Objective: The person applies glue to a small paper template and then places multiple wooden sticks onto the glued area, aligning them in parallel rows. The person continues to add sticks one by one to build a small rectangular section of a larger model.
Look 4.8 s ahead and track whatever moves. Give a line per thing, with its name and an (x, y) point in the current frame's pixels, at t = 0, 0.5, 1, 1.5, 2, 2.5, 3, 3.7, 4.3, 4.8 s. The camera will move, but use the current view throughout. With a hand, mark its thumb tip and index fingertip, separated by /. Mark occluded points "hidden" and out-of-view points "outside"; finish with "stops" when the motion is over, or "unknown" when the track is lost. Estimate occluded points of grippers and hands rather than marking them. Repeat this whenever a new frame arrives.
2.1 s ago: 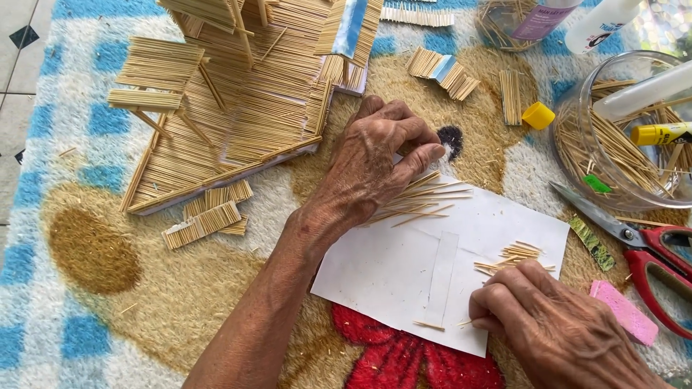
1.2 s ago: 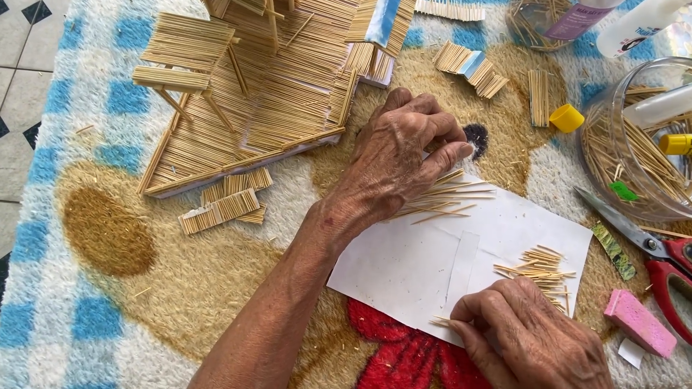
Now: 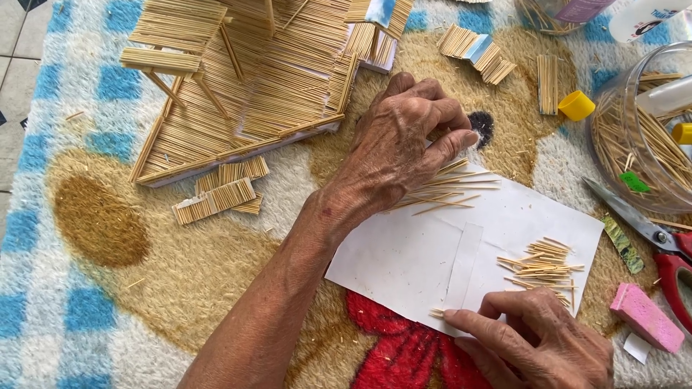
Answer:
short wooden stick: hidden hidden hidden hidden (551, 319) (554, 318) (574, 321) (465, 314) (461, 315) (472, 310)
right hand: (458, 323)/(450, 309) (459, 326)/(458, 310) (459, 327)/(456, 310) (459, 329)/(457, 314) (554, 292)/(555, 282) (560, 326)/(558, 313) (587, 327)/(595, 320) (467, 310)/(473, 314) (460, 310)/(472, 315) (489, 308)/(489, 302)

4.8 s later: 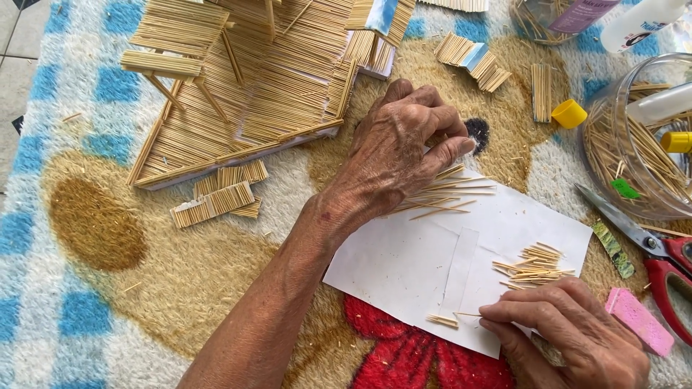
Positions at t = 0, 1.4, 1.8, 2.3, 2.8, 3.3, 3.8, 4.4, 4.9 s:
short wooden stick: (468, 314) (448, 312) stops
right hand: (485, 312)/(486, 306) (469, 309)/(470, 309) (558, 296)/(563, 283) (548, 298)/(553, 282) (556, 286)/(558, 267) (566, 274)/(568, 266) (555, 287)/(544, 269) (489, 387)/(490, 307) (533, 297)/(522, 281)

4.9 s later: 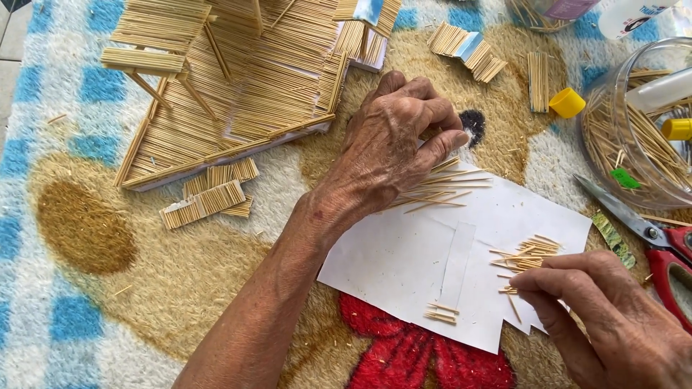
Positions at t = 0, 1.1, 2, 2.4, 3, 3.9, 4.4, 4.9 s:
short wooden stick: (508, 278) (529, 341) (447, 313) (447, 316) (445, 311) stops
right hand: (530, 292)/(518, 276) (532, 357)/(525, 343) (456, 318)/(460, 316) (457, 323)/(463, 321) (460, 316)/(460, 319) (459, 319)/(457, 319) (459, 319)/(459, 322) (457, 326)/(456, 319)

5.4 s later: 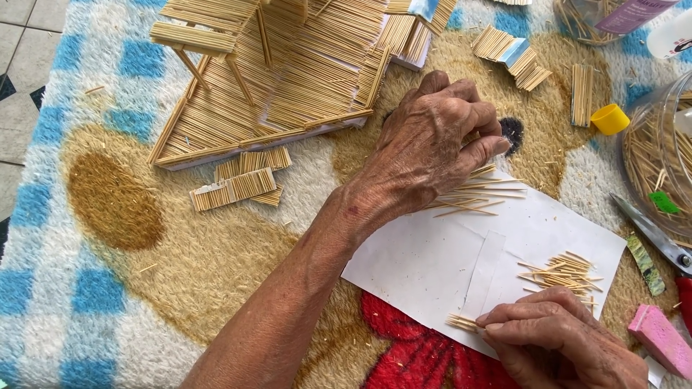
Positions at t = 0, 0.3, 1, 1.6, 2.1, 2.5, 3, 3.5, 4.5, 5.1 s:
short wooden stick: (472, 323) (472, 322) (485, 315) (476, 318) (469, 316) stops
right hand: (488, 334)/(488, 331) (489, 336)/(488, 334) (494, 314)/(498, 313) (495, 325)/(496, 311) (492, 324)/(490, 310) (496, 325)/(491, 311) (478, 312)/(474, 306) (489, 302)/(458, 298) (508, 307)/(474, 311) (584, 303)/(590, 289)

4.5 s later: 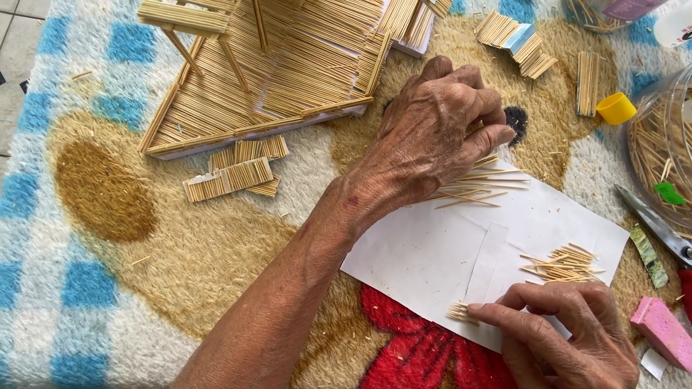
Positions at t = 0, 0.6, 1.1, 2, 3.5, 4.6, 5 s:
short wooden stick: hidden hidden (537, 284) (579, 269) (469, 301) stops
left hand: (512, 131)/(488, 138) (516, 127)/(500, 136) (513, 130)/(507, 133) (515, 130)/(502, 135) (513, 133)/(493, 140) stops
right hand: (510, 300)/(475, 304) (587, 296)/(594, 282) (571, 293)/(556, 280) (599, 294)/(591, 261) (491, 303)/(482, 292) (502, 304)/(493, 292) (497, 305)/(491, 294)

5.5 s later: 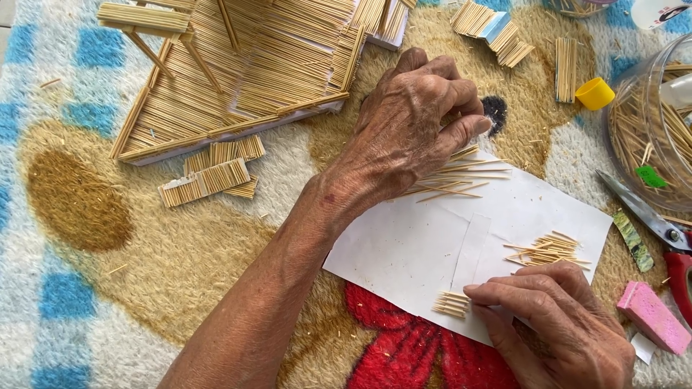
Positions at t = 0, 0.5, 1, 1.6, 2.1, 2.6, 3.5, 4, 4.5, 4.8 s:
short wooden stick: (526, 300) (526, 300) (526, 300) (526, 300) (526, 300) (526, 300) (522, 297) (533, 321) (477, 311) (468, 305)
left hand: (489, 120)/(469, 129) (488, 121)/(470, 128) (488, 122)/(471, 131) (488, 121)/(469, 129) (489, 121)/(479, 128) (502, 115)/(495, 122) (495, 119)/(489, 125) (494, 116)/(481, 126) stops
right hand: (482, 298)/(473, 287) (478, 307)/(473, 294) (473, 306)/(470, 291) (473, 306)/(468, 293) (515, 301)/(520, 290) (531, 320)/(502, 312) (534, 306)/(547, 304) (550, 320)/(555, 327) (497, 310)/(491, 303) (481, 314)/(488, 302)

